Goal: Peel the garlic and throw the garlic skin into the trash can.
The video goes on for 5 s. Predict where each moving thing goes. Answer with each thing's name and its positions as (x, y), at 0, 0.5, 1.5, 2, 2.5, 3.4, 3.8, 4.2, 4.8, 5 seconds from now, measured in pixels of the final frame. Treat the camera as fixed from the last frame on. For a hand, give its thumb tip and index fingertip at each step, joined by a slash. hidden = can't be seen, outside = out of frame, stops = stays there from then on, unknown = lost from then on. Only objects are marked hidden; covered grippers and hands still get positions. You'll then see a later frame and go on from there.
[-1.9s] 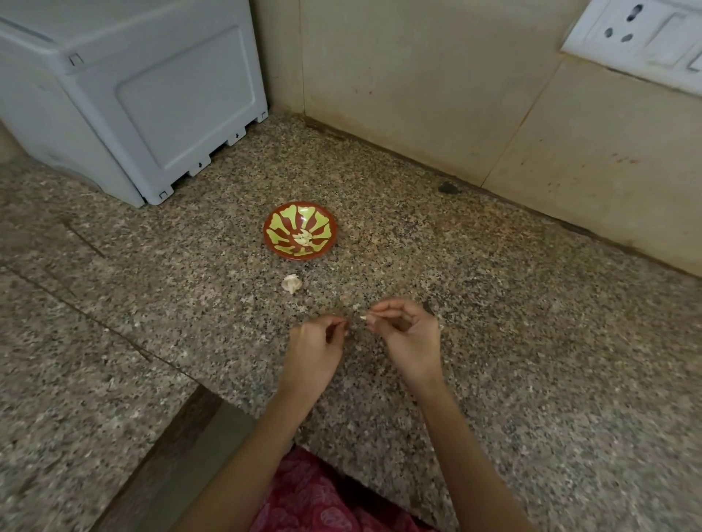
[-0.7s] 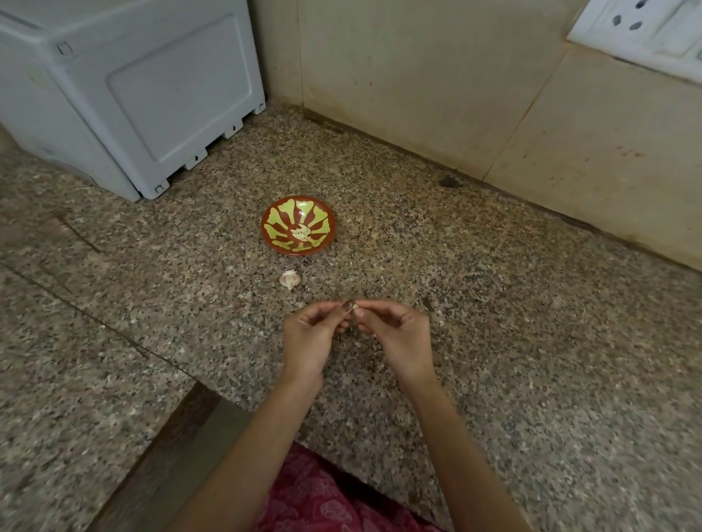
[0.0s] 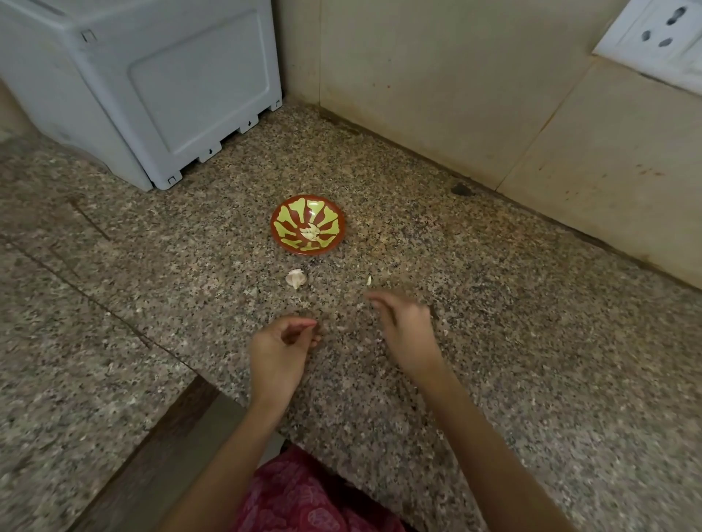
small garlic clove: (370, 281) (370, 281) (370, 281) (370, 281) (370, 281) (370, 281) (370, 281) (370, 281) (370, 281) (343, 251)
left hand: (311, 329)/(316, 320) (314, 346)/(321, 336) outside outside outside outside outside outside (254, 317)/(263, 307) (268, 291)/(273, 276)
right hand: (379, 303)/(366, 288) (400, 374)/(360, 353) outside outside outside outside outside outside (354, 281)/(349, 265) (364, 281)/(359, 271)

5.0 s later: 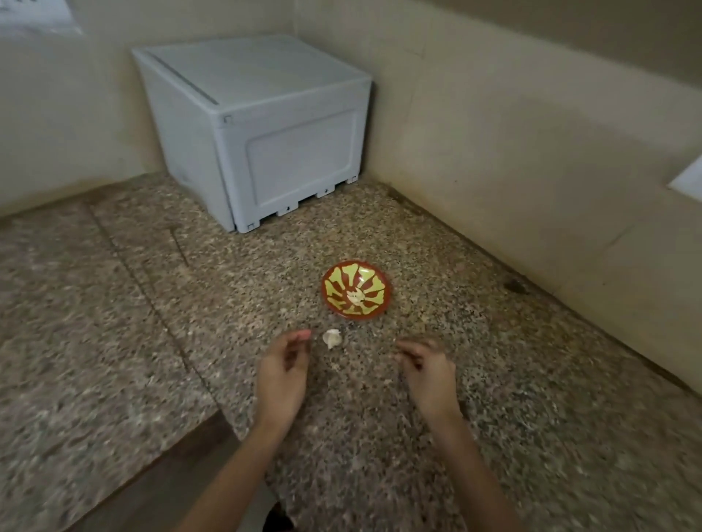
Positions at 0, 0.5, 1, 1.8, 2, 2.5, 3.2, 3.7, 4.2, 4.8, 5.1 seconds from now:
partial garlic bulb: (332, 338) (332, 338) (328, 338) (338, 352) (337, 351) (340, 353) (321, 358) stops
small garlic clove: (372, 322) (357, 286) hidden hidden hidden hidden hidden hidden hidden hidden hidden
left hand: (304, 345)/(312, 331) (339, 343)/(333, 324) (330, 346)/(331, 329) (339, 366)/(342, 340) (335, 364)/(342, 339) (332, 364)/(341, 339) (326, 380)/(313, 358) (329, 392)/(332, 382) (354, 385)/(362, 373) (357, 389)/(362, 379) (359, 384)/(364, 373)
right hand: (397, 357)/(394, 345) (368, 290)/(360, 283) (336, 336)/(334, 328) (342, 349)/(344, 346) (346, 352)/(346, 345) (352, 355)/(349, 351) (372, 382)/(363, 377) (374, 380)/(364, 376) (369, 386)/(368, 381) (368, 385)/(372, 376) (375, 381)/(372, 375)

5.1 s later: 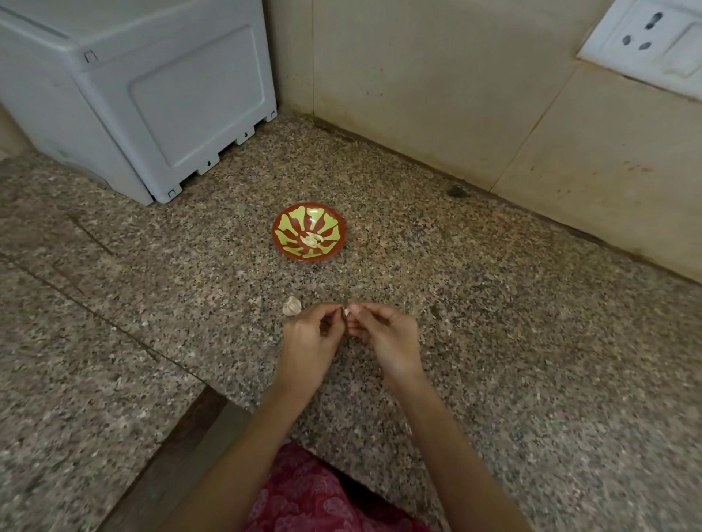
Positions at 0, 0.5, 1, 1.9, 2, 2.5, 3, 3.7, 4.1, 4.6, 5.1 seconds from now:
small garlic clove: (347, 312) (353, 315) (353, 319) (354, 319) (353, 319) (350, 316) (360, 325) stops
left hand: (338, 318)/(340, 307) (342, 322)/(348, 311) (341, 324)/(350, 318) (341, 324)/(349, 318) (340, 326)/(348, 319) (341, 327)/(344, 317) (347, 331)/(354, 317) (348, 333)/(354, 321) (331, 320)/(338, 308) (352, 327)/(355, 315) (351, 336)/(356, 328)
right hand: (353, 311)/(349, 307) (358, 312)/(356, 311) (355, 313)/(356, 313) (355, 318)/(356, 313) (354, 318)/(356, 312) (352, 317)/(353, 311) (362, 325)/(363, 318) (358, 322)/(358, 318) (361, 333)/(359, 324) stops

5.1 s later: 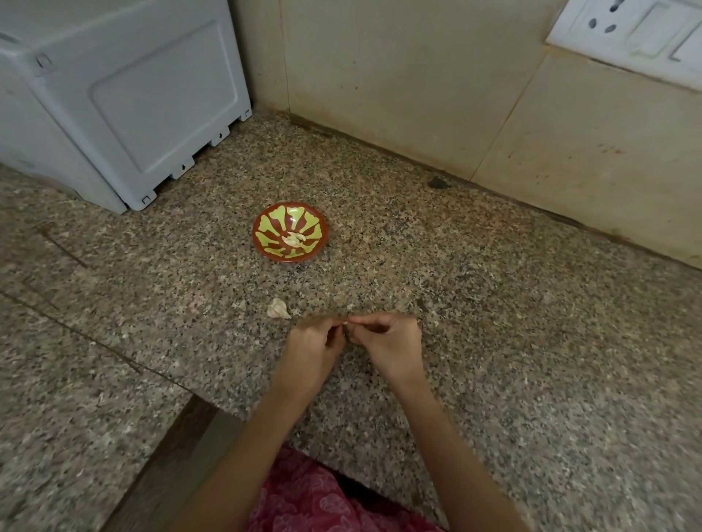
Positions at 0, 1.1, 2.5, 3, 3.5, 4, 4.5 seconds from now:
small garlic clove: (347, 322) (356, 319) (348, 309) (351, 305) stops
papery garlic skin scraps: hidden hidden (340, 314) (338, 330) stops
left hand: (338, 334)/(343, 326) (341, 325)/(344, 312) (335, 313)/(347, 317) (338, 309)/(344, 297) (339, 309)/(344, 298) (332, 306)/(339, 301) (342, 311)/(345, 299)
right hand: (349, 327)/(349, 317) (360, 324)/(359, 312) (355, 310)/(349, 302) (357, 305)/(352, 303) (354, 312)/(353, 300) (361, 309)/(358, 295) (356, 314)/(360, 301)

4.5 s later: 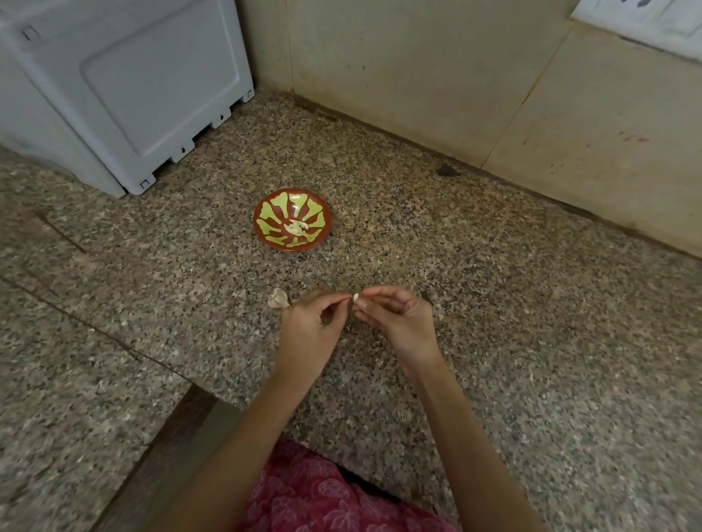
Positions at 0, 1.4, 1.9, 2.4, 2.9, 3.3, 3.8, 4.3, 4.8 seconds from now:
small garlic clove: (355, 297) (357, 282) (354, 271) stops
papery garlic skin scraps: (340, 322) (340, 322) (340, 322) (360, 326) (380, 329) (396, 332) (416, 317) (431, 323) (405, 318)
left hand: (344, 303)/(348, 291) (327, 316)/(339, 303) (285, 337)/(300, 317) (291, 345)/(304, 327) (294, 350)/(307, 333) (308, 351)/(322, 334) (368, 363)/(369, 344) (390, 357)/(390, 347) (337, 356)/(339, 350)
right hand: (359, 307)/(363, 293) (362, 287)/(366, 278) (354, 301)/(341, 290) (362, 356)/(350, 328) (389, 381)/(371, 366) (399, 339)/(399, 325) (420, 328)/(410, 311) (433, 333)/(420, 316) (404, 326)/(396, 312)

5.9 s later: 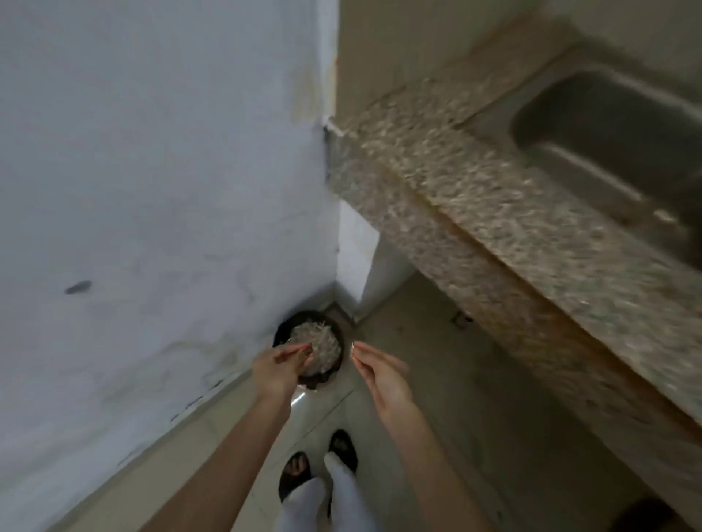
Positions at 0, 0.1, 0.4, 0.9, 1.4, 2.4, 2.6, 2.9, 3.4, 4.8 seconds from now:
papery garlic skin scraps: (353, 347) (337, 342) (320, 340) hidden hidden hidden hidden hidden hidden hidden
left hand: (308, 351)/(308, 346) (301, 348)/(303, 347) (296, 349)/(299, 346) (299, 345)/(304, 336) (308, 331)/(309, 322) (293, 337)/(300, 331) (293, 326)/(303, 322) (349, 333)/(366, 334) outside outside
right hand: (351, 358)/(354, 347) (336, 351)/(338, 343) (322, 345)/(320, 340) (311, 344)/(309, 343) (314, 327)/(304, 329) (329, 328)/(320, 321) (337, 324)/(330, 314) (417, 354)/(407, 341) outside unknown

